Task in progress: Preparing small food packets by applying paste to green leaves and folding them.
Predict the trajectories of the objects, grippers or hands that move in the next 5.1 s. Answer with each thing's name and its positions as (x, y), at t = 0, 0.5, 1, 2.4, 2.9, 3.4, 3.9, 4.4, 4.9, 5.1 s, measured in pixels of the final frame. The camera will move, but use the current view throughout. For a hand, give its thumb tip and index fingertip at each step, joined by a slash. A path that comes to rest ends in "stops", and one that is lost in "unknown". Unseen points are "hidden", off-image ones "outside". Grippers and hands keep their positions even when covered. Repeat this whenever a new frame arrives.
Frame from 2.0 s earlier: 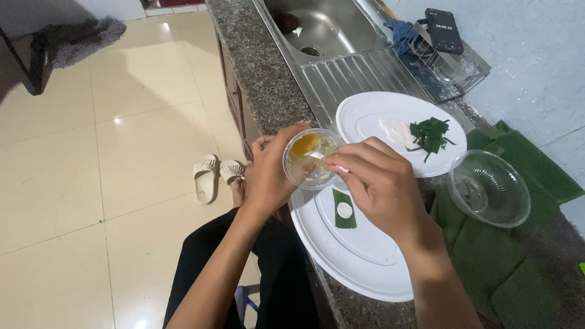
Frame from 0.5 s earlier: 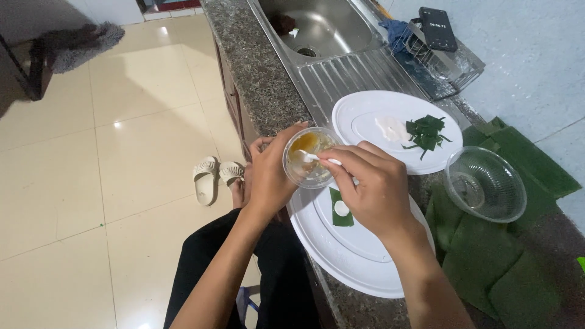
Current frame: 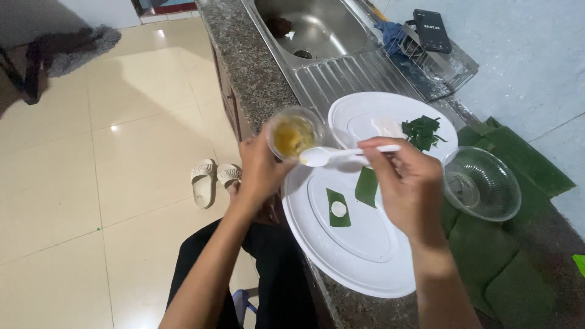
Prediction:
clear plastic cup of yellow paste: (294, 134) (282, 115) stops
white plastic spoon: (346, 153) (391, 171) (392, 177) (368, 207) (369, 206) (369, 209) (368, 210) (402, 220) (385, 236) (394, 239)
left hand: (302, 154)/(284, 118) (283, 145)/(259, 108) (276, 160)/(279, 160) (323, 226)/(335, 213) (323, 226)/(334, 215) (317, 219)/(320, 213) (317, 216)/(320, 210) (322, 197)/(328, 187) (324, 203)/(329, 192) (323, 203)/(328, 195)
right hand: (368, 150)/(358, 147) (414, 167)/(403, 166) (410, 168)/(401, 166) (371, 203)/(361, 199) (373, 200)/(363, 197) (371, 203)/(363, 201) (371, 204)/(360, 201) (404, 193)/(397, 178) (376, 210)/(369, 193) (374, 216)/(370, 196)

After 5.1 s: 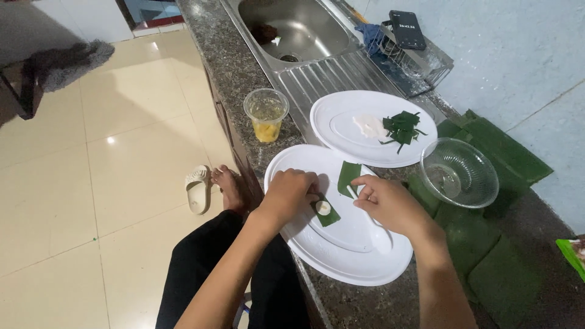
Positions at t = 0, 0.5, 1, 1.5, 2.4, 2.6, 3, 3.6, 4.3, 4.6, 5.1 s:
small banana leaf wrapper with white dough: (324, 209) (327, 176) (335, 189) (331, 188) (331, 187) (333, 189) (333, 194) (333, 194) (335, 194) (333, 182) (332, 182)
left hand: (310, 197)/(315, 189) (311, 181)/(311, 179) (326, 193)/(329, 191) (324, 185)/(330, 182) (321, 181)/(329, 183) (323, 182)/(332, 187) (328, 183)/(330, 184) (329, 186)/(330, 187) (327, 194)/(327, 191) (326, 188)/(324, 184) (330, 192)/(331, 187)
right hand: (359, 206)/(355, 188) (347, 179)/(341, 175) (346, 178)/(343, 169) (338, 180)/(333, 176) (339, 180)/(335, 174) (341, 181)/(337, 177) (341, 187)/(338, 182) (341, 187)/(336, 183) (341, 186)/(336, 181) (346, 182)/(343, 173) (343, 177)/(337, 171)

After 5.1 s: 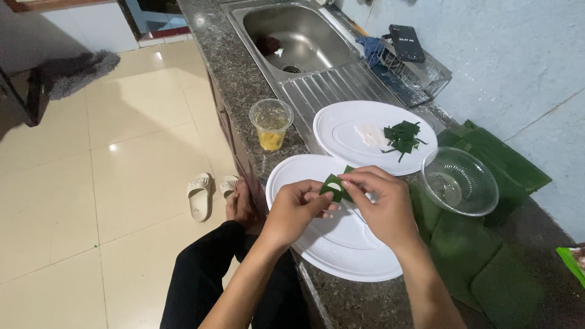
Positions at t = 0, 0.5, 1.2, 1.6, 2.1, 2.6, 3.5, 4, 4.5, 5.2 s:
small banana leaf wrapper with white dough: (334, 188) (330, 187) (333, 187) (336, 189) (337, 191) (337, 188) (335, 189) (319, 194) (324, 203) (326, 201)
left hand: (331, 198)/(332, 193) (329, 193)/(333, 188) (329, 189)/(335, 186) (334, 193)/(337, 191) (334, 189)/(335, 190) (336, 191)/(333, 184) (334, 193)/(316, 175) (315, 197)/(318, 193) (317, 205)/(325, 199) (322, 211)/(330, 206)
right hand: (344, 183)/(338, 178) (344, 187)/(334, 185) (344, 188)/(338, 177) (346, 187)/(340, 186) (342, 190)/(337, 185) (343, 187)/(341, 184) (342, 189)/(340, 189) (362, 222)/(363, 216) (378, 214)/(375, 213) (429, 228)/(431, 224)

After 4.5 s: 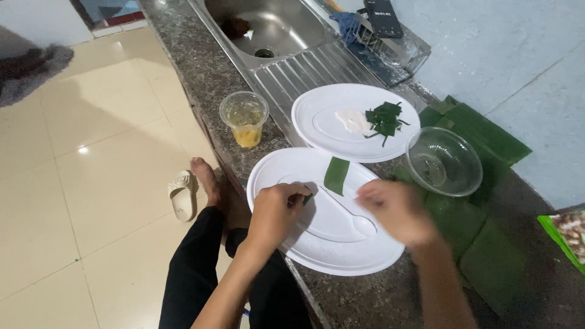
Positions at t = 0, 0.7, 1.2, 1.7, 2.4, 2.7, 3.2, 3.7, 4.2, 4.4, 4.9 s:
small banana leaf wrapper with white dough: (307, 196) (309, 195) (324, 169) (310, 187) (307, 187) (305, 190) (303, 167) (300, 168) (304, 173) (314, 179) (329, 201)
long narrow banana leaf strip: hidden hidden (339, 190) (329, 213) (319, 207) (318, 208) (327, 188) (398, 202) (442, 224) (428, 214) (338, 198)
left hand: (300, 200)/(308, 192) (305, 206)/(313, 200) (331, 168)/(329, 160) (325, 192)/(325, 186) (323, 190)/(321, 184) (323, 189)/(323, 186) (307, 170)/(307, 167) (293, 167)/(298, 161) (308, 183)/(313, 169) (313, 189)/(308, 166) (322, 200)/(328, 193)
right hand: (364, 202)/(361, 201) (416, 210)/(417, 205) (347, 202)/(343, 200) (334, 185)/(328, 174) (336, 188)/(331, 183) (331, 186)/(331, 186) (355, 169)/(349, 164) (402, 172)/(412, 182) (437, 213)/(437, 210) (439, 205)/(440, 200) (345, 186)/(341, 179)

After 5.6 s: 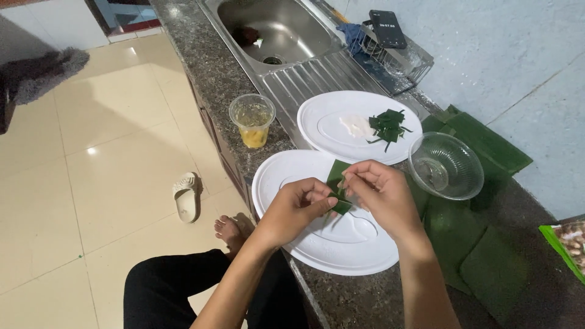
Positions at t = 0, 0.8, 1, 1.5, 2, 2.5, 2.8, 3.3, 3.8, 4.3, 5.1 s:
small banana leaf wrapper with white dough: (339, 205) (327, 202) (327, 192) (319, 208) (319, 210) stops
long narrow banana leaf strip: (341, 189) (324, 192) (323, 190) hidden hidden hidden hidden hidden hidden hidden hidden
left hand: (334, 205)/(335, 200) (323, 201)/(319, 193) (314, 206)/(311, 196) (314, 208)/(310, 207) (317, 212)/(313, 208) (314, 205)/(315, 203) (314, 206)/(317, 204) (315, 203)/(316, 204) (314, 202)/(315, 205) (312, 199)/(313, 204) (314, 204)/(317, 206)
right hand: (350, 178)/(344, 176) (332, 199)/(329, 192) (330, 192)/(331, 187) (321, 206)/(326, 204) (326, 209)/(322, 205) (330, 206)/(325, 200) (328, 206)/(325, 196) (327, 206)/(323, 197) (327, 206)/(322, 197) (326, 212)/(321, 206) (323, 208)/(324, 201)

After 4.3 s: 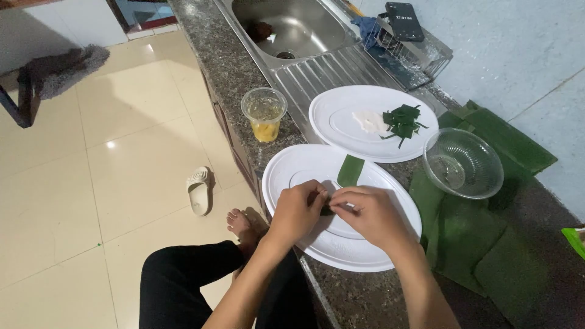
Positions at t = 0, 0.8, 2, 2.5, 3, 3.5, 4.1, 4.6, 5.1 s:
left hand: (322, 195)/(324, 201) (324, 201)/(327, 203) (319, 200)/(318, 200) (322, 197)/(321, 199) (325, 202)/(327, 203) (323, 205)/(323, 204) (324, 205)/(321, 206) (315, 208)/(314, 207) (311, 198)/(310, 199)

